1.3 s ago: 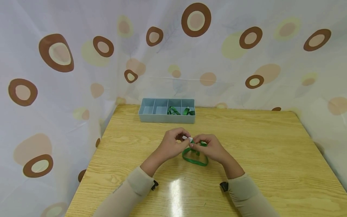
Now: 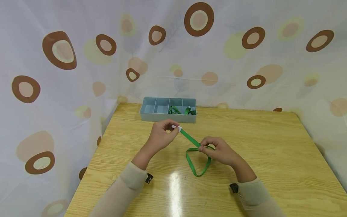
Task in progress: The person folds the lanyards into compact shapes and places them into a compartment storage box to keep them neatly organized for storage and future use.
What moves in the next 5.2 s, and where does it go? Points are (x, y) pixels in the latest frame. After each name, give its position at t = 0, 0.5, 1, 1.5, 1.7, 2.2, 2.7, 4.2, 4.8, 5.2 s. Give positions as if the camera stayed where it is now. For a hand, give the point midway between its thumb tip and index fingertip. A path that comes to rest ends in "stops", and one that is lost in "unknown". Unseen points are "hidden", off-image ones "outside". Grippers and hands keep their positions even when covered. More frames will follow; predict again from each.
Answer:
green lanyard with white clip: (197, 148) (199, 145) (197, 143) (196, 136) (194, 134) (192, 134) (189, 131) (192, 140) (186, 146) (186, 147)
left hand: (184, 127) (178, 123) (168, 117) (162, 114) (158, 112) (148, 111) (145, 112) (154, 115) (164, 114) (182, 122)
right hand: (204, 148) (210, 148) (215, 153) (223, 151) (227, 151) (238, 155) unknown

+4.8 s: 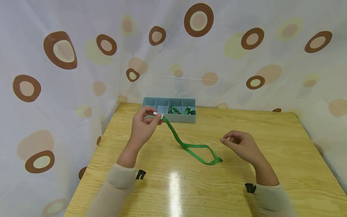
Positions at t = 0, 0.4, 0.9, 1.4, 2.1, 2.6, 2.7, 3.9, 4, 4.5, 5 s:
green lanyard with white clip: (185, 146) (185, 147) (185, 148) (183, 147) (190, 144) (190, 140) (191, 140) (193, 131) (193, 131) (194, 130) (194, 143)
left hand: (164, 114) (181, 121) (184, 125) (186, 126) (177, 120) (162, 114) (161, 114) (140, 109) (140, 110) (140, 111) (152, 115)
right hand: (224, 138) (192, 131) (192, 132) (190, 134) (193, 135) (209, 152) (212, 157) (253, 152) (254, 150) (257, 143) (247, 136)

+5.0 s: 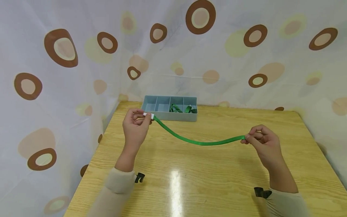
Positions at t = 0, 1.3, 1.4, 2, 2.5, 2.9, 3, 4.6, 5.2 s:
green lanyard with white clip: (195, 142) (186, 141) (187, 142) (187, 142) (186, 140) (187, 137) (186, 136) (182, 129) (186, 129)
left hand: (152, 113) (187, 124) (188, 124) (190, 127) (190, 127) (184, 123) (183, 122) (161, 117) (163, 119)

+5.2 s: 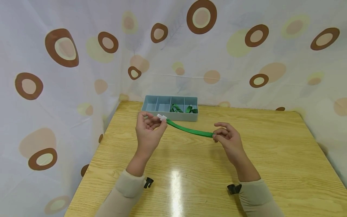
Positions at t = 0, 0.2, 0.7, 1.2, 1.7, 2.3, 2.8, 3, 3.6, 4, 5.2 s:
green lanyard with white clip: (187, 130) (186, 133) (189, 139) (192, 137) (192, 138) (192, 137) (195, 138) (199, 135) (195, 133) (192, 133) (191, 133)
left hand: (164, 119) (167, 119) (183, 127) (192, 132) (192, 132) (192, 132) (191, 130) (193, 131) stops
right hand: (216, 129) (214, 129) (203, 129) (200, 132) (199, 131) (198, 133) (198, 136) (199, 135) (198, 136) (195, 136) (195, 136)

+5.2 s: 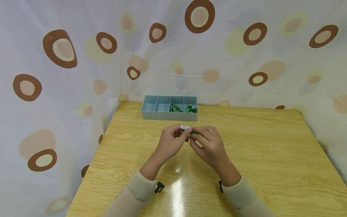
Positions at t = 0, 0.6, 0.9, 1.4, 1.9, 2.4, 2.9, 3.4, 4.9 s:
right hand: (195, 135) (194, 134) (194, 134) (203, 142) (207, 142) (199, 140) (197, 140) (196, 138) unknown

